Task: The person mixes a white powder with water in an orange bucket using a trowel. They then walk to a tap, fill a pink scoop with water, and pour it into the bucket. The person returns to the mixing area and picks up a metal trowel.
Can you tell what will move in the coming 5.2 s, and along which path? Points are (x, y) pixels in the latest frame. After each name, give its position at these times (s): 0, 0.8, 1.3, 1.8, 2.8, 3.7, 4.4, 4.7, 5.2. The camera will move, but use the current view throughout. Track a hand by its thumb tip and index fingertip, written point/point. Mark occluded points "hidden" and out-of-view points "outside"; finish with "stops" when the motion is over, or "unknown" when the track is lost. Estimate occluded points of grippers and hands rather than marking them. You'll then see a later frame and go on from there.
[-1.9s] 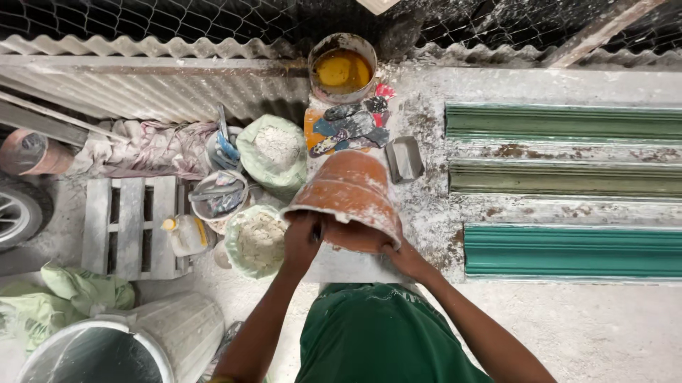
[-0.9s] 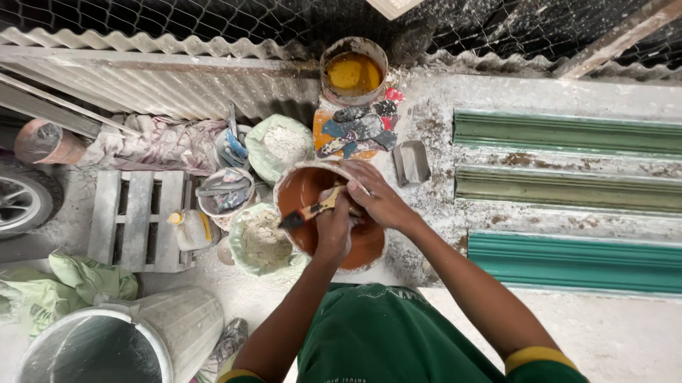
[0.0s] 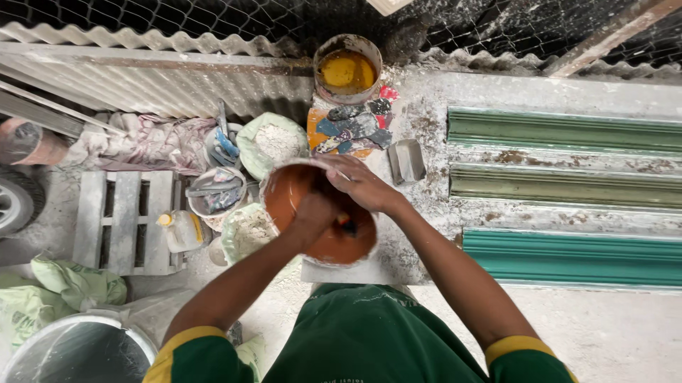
orange bucket: (320, 213) (318, 205) (320, 205) (316, 205) (316, 205) (327, 205) (326, 218) (343, 221) (359, 229)
paintbrush with yellow band: (341, 219) (299, 198) (294, 200) (287, 201) (351, 207) (313, 197) (338, 222) (331, 190) (322, 86)
left hand: (339, 219)/(337, 208) (302, 187)/(306, 178) (297, 179)/(300, 171) (287, 186)/(294, 171) (343, 193)/(346, 189) (315, 196)/(309, 182) (335, 256)/(328, 248) (330, 199)/(336, 198) (325, 100)/(322, 102)
right hand: (327, 172)/(317, 158) (306, 154)/(304, 145) (306, 153)/(306, 145) (297, 152)/(298, 149) (312, 157)/(317, 158) (327, 151)/(322, 154) (335, 170)/(329, 176) (369, 179)/(354, 173) (406, 232)/(408, 203)

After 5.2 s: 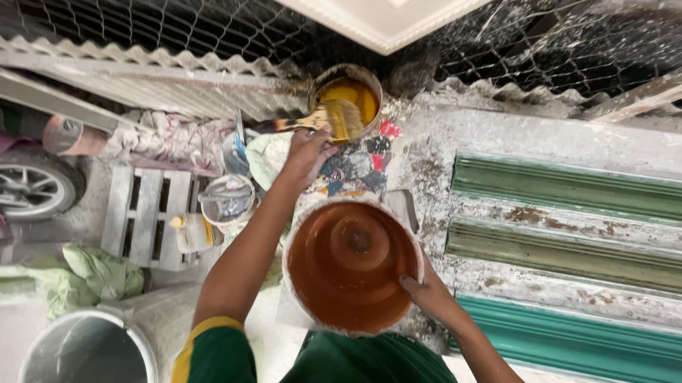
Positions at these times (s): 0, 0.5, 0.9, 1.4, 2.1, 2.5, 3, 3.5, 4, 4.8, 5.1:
orange bucket: (353, 264) (360, 262) (365, 240) (376, 245) (434, 378) outside outside outside outside outside outside
paintbrush with yellow band: (314, 121) (354, 94) (359, 90) (359, 90) (359, 90) hidden hidden hidden hidden hidden hidden
left hand: (328, 126)/(327, 126) (355, 98)/(349, 98) (285, 197)/(295, 189) (316, 246)/(312, 223) (415, 337)/(418, 315) outside/(504, 381) outside outside outside outside outside
right hand: (402, 275)/(409, 241) (411, 269)/(414, 247) (414, 248)/(417, 223) (426, 255)/(427, 235) outside outside outside outside outside outside outside

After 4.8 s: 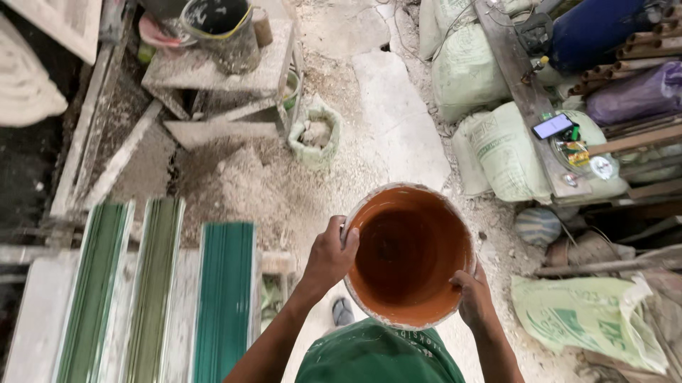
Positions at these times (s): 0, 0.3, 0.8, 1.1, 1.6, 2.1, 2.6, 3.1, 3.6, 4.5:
orange bucket: (408, 255) (425, 172) (414, 55) outside outside outside outside outside outside (315, 10)
left hand: (354, 231)/(347, 225) (380, 153)/(372, 152) (377, 48)/(368, 49) outside outside outside outside outside outside outside/(281, 12)
right hand: (455, 278)/(454, 253) (463, 203)/(460, 191) (455, 96)/(450, 92) (452, 24)/(450, 20) outside outside outside outside outside outside

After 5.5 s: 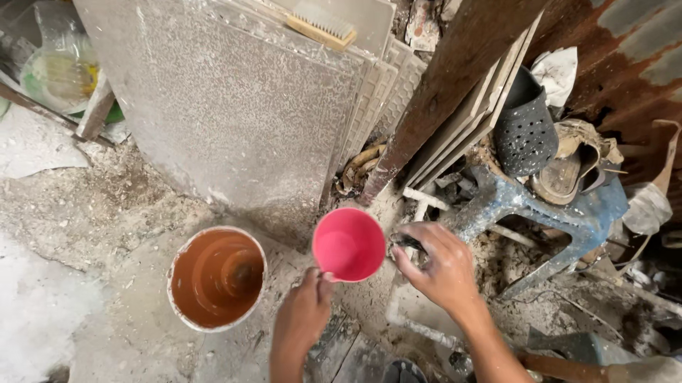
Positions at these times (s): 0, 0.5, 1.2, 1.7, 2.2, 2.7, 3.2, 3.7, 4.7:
pink plastic scoop: (348, 245) (377, 233) (372, 235) stops
black tap lever: (406, 240) (408, 229) stops
left hand: (325, 283)/(321, 285) (360, 270)/(358, 277) (361, 265)/(351, 276) (357, 265)/(352, 279) stops
right hand: (396, 250)/(398, 230) (396, 226)/(399, 215) stops

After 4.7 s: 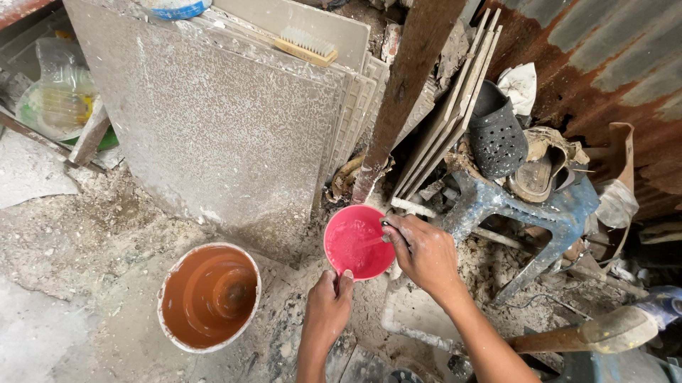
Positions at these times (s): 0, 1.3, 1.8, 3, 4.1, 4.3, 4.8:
right hand: (386, 231)/(387, 218) (386, 231)/(388, 218) (404, 227)/(398, 217) (408, 231)/(395, 221) stops

